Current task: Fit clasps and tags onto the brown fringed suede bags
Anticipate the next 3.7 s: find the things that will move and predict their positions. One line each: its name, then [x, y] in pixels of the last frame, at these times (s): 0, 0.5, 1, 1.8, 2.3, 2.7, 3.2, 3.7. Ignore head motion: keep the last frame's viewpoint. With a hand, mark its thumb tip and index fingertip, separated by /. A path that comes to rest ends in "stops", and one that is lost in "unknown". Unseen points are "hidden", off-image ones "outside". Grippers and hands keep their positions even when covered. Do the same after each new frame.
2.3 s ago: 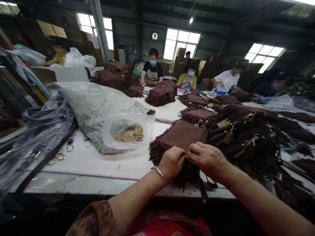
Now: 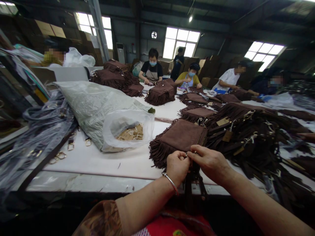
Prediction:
kraft paper tag with white string: hidden hidden [202, 168] [206, 162] [185, 174] [185, 169] [198, 168] [177, 164]
left hand: [190, 158]/[189, 158] [187, 158]/[185, 162] [178, 160]/[176, 165] [189, 170]/[183, 173] [181, 174]/[177, 179] [185, 176]/[180, 182] [182, 173]/[181, 174] [177, 170]/[176, 177]
right hand: [199, 157]/[188, 154] [196, 157]/[186, 155] [200, 158]/[194, 157] [208, 162]/[204, 162] [185, 175]/[180, 174] [182, 172]/[181, 180] [196, 171]/[190, 170] [204, 173]/[201, 157]

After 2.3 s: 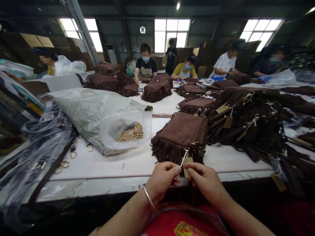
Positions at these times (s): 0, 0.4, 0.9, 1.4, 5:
kraft paper tag with white string: [188, 167] [187, 162] [200, 160] [178, 158] hidden
left hand: [183, 168]/[180, 172] [187, 169]/[184, 175] [183, 167]/[183, 168] [178, 164]/[178, 170] [164, 118]/[161, 124]
right hand: [187, 168]/[184, 167] [185, 165]/[184, 173] [197, 162]/[193, 162] [206, 164]/[202, 148] [223, 164]/[219, 158]

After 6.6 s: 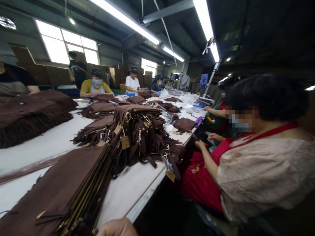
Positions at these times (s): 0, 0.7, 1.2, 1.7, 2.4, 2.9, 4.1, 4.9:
brown fringed suede bag: [59, 187] [59, 187] [59, 187] [60, 193] [62, 188] [68, 188] [60, 197] [51, 202]

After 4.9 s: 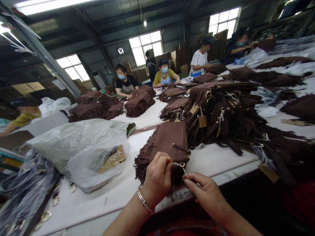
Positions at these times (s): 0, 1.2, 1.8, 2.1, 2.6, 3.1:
kraft paper tag with white string: [193, 182] [185, 182] [189, 180] [181, 183] [183, 180] [185, 177]
left hand: [172, 164]/[174, 168] [177, 184]/[177, 190] [198, 231]/[202, 206] [200, 224]/[204, 210] [185, 200]/[189, 202] [186, 184]/[187, 189]
right hand: [184, 179]/[183, 182] [183, 184]/[184, 190] [197, 181]/[187, 174] [192, 195]/[184, 178] [200, 181]/[196, 172] [187, 179]/[187, 184]

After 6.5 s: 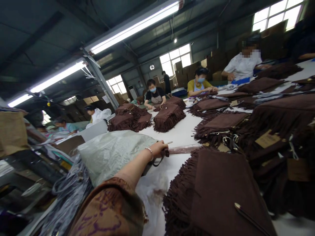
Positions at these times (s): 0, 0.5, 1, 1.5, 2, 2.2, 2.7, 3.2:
brown wrist strap with metal clasp: [162, 156] [165, 161] outside outside outside outside outside outside
left hand: [164, 156]/[167, 152] [162, 151]/[170, 147] outside outside outside outside outside outside

